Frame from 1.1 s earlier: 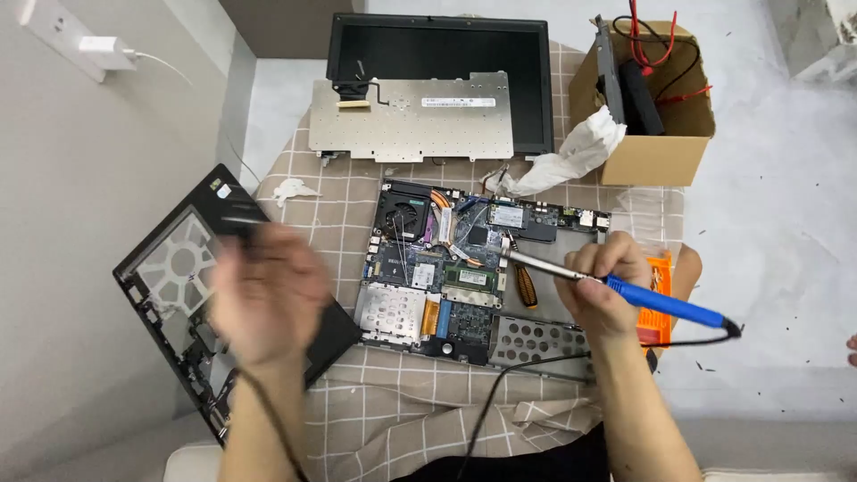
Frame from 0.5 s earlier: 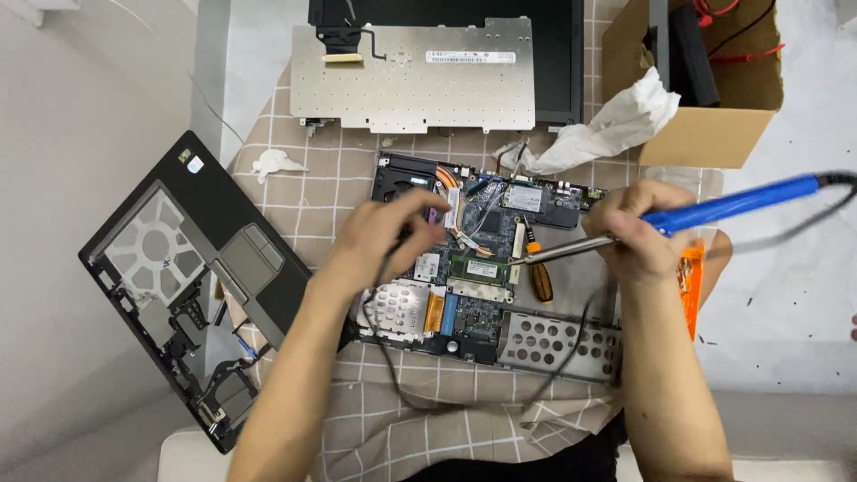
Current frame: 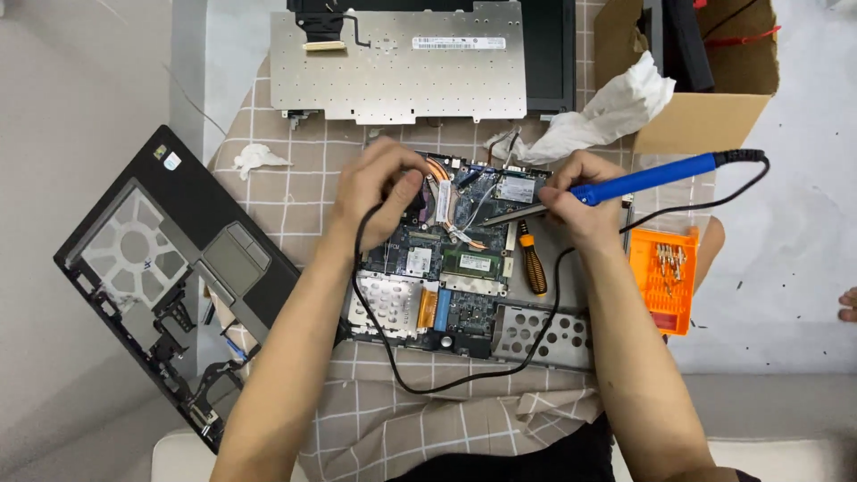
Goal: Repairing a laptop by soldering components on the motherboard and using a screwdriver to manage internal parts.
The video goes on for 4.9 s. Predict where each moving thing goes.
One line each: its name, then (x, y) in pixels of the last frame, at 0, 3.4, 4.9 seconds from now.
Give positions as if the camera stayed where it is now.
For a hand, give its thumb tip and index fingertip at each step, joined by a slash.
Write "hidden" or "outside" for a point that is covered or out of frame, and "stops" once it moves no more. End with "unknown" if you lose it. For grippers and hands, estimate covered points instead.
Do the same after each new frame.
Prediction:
blue soldering iron: (609, 189) (590, 285) hidden
left hand: (424, 172)/(429, 172) outside (137, 45)/(129, 62)
right hand: (539, 188)/(563, 199) (668, 278)/(668, 254) unknown

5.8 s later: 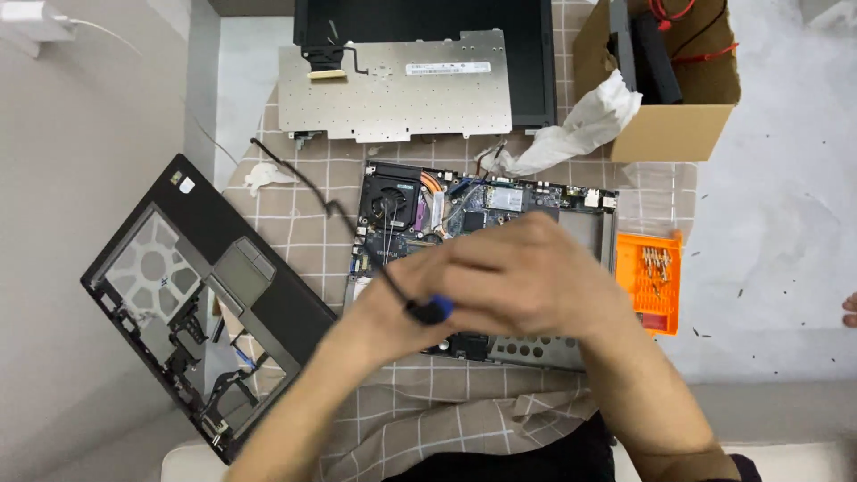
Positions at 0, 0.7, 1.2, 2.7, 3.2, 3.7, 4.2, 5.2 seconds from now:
blue soldering iron: (431, 309) (345, 208) (340, 205) (353, 205) stops
orange and black screwdriver: hidden (509, 267) (539, 234) (515, 212) stops
left hand: (468, 322)/(457, 239) (401, 199)/(407, 212) (391, 187)/(401, 195) (410, 203)/(408, 209) stops
right hand: (430, 302)/(444, 279) (492, 234)/(506, 222) (564, 190)/(548, 194) (487, 219)/(498, 214) stops

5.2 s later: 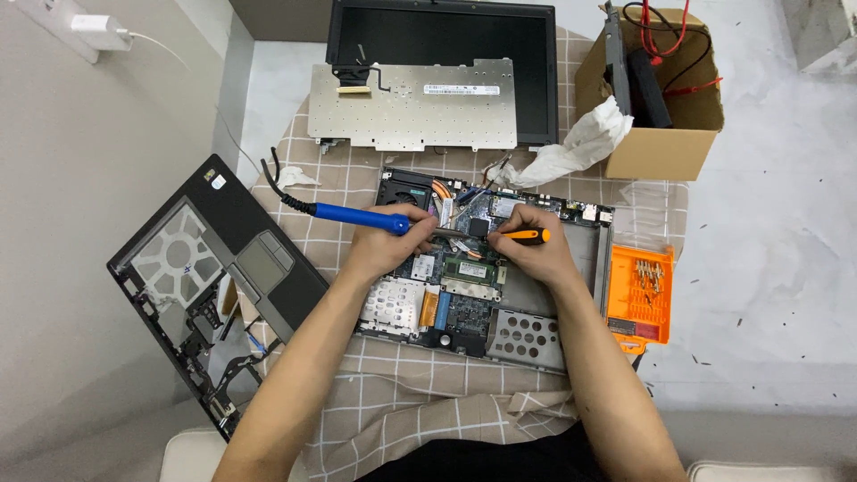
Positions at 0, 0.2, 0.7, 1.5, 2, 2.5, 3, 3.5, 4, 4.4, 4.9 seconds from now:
blue soldering iron: (386, 221) (387, 221) (388, 220) (386, 219) (384, 219) (373, 218) (363, 215) (377, 223) (373, 225) (397, 239) (457, 228)
left hand: (432, 223)/(432, 226) (433, 223)/(432, 225) (435, 223)/(433, 226) (437, 221)/(434, 225) (433, 221)/(432, 225) (427, 219)/(425, 226) (419, 213)/(418, 219) (426, 221)/(424, 226) (425, 222)/(423, 230) (440, 228)/(431, 248) (481, 235)/(466, 237)

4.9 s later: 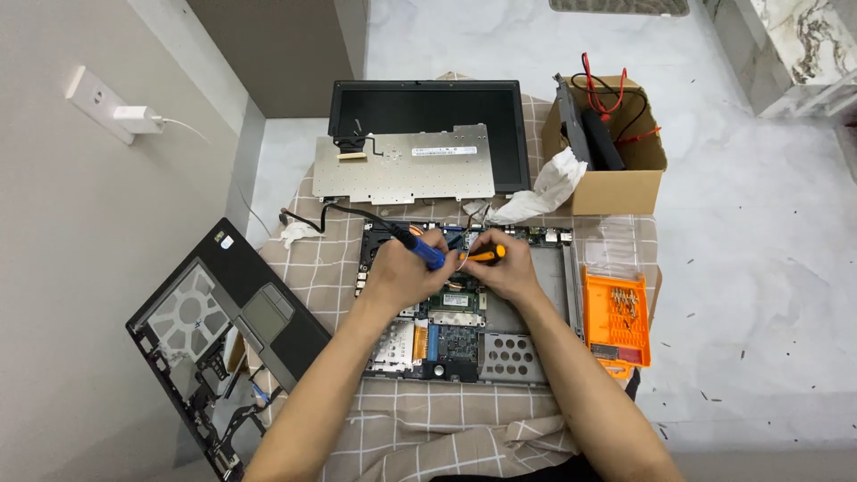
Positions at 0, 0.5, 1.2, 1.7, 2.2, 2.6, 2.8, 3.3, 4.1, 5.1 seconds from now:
blue soldering iron: (430, 254) (448, 251) (444, 251) (445, 229) (442, 243) (441, 257) (372, 263) (264, 346) (289, 338) (292, 338)
orange and black screwdriver: (485, 254) (490, 260) (486, 259) (485, 257) (485, 256) (485, 255) (510, 242) (526, 217) (529, 210) (466, 278)
left hand: (451, 259)/(438, 262) (461, 258)/(447, 259) (459, 255)/(448, 258) (470, 237)/(434, 254) (467, 271)/(449, 223) (461, 283)/(451, 263) (418, 277)/(411, 267) (259, 333)/(296, 335) (289, 318)/(319, 330) (290, 315)/(319, 331)
right hand: (463, 261)/(473, 253) (484, 250)/(486, 262) (479, 249)/(485, 261) (479, 247)/(483, 259) (479, 247)/(480, 258) (478, 247)/(481, 257) (516, 222)/(512, 238) (557, 194)/(529, 214) (552, 201)/(544, 203) (453, 230)/(444, 234)

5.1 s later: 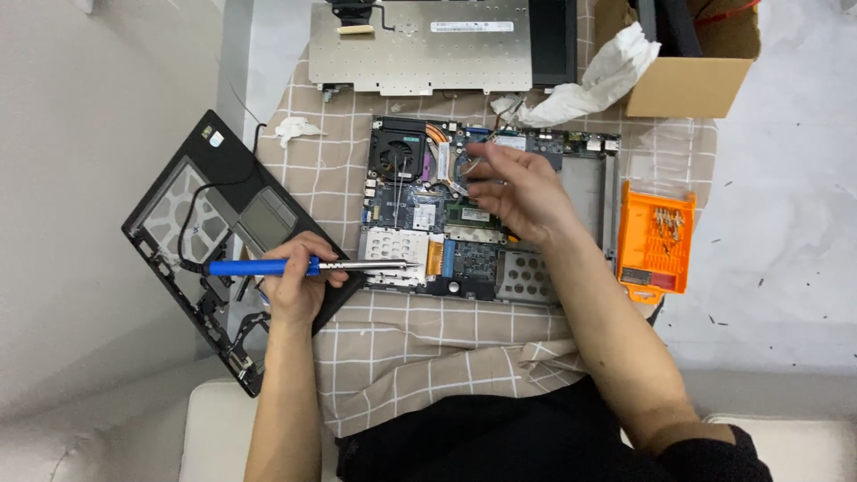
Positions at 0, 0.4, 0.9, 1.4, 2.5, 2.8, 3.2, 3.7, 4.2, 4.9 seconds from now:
blue soldering iron: (300, 266) (299, 259) (297, 254) (296, 251) (318, 175) (318, 174) (331, 178) (345, 172) (362, 148) (359, 166)
thin white wire: (479, 158) (481, 152) (500, 159) (472, 147) (447, 151) (444, 154) (443, 155) (442, 158) (426, 168) (438, 158)
left hand: (296, 241)/(329, 258) (294, 237)/(329, 256) (293, 233)/(327, 249) (291, 229)/(326, 246) (357, 169)/(322, 158) (349, 170)/(323, 164) (362, 173)/(333, 169) (377, 170)/(349, 163) (389, 158)/(367, 144) (388, 170)/(364, 158)
right hand: (494, 146)/(478, 151) (483, 146)/(485, 139) (503, 146)/(498, 136) (462, 155)/(472, 135) (426, 177)/(426, 165) (428, 180)/(426, 169) (427, 178)/(425, 166) (426, 182)/(425, 170) (424, 180)/(422, 175) (443, 166)/(452, 164)

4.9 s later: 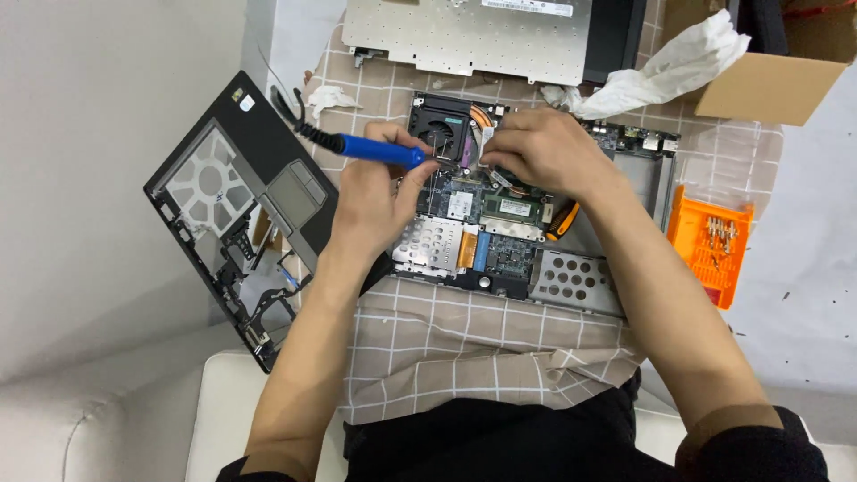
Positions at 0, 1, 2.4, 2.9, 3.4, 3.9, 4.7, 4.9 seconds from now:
blue soldering iron: (400, 155) (382, 181) (423, 147) (434, 157) (448, 128) (287, 143) (315, 181) (315, 174)
thin white wire: (482, 147) (473, 157) (467, 160) (469, 166) (478, 164) (512, 142) stops
left hand: (431, 161)/(406, 147) (418, 176)/(390, 168) (456, 163)/(445, 149) (450, 165)/(444, 163) (470, 167)/(426, 128) (308, 129)/(303, 140) (318, 156)/(334, 190) (321, 150)/(334, 185)
right hand: (486, 156)/(496, 154) (479, 156)/(480, 153) (483, 157)/(476, 161) (483, 156)/(478, 164) (485, 159)/(475, 157) (573, 93)/(589, 57) (448, 269)/(460, 227) (449, 268)/(462, 228)

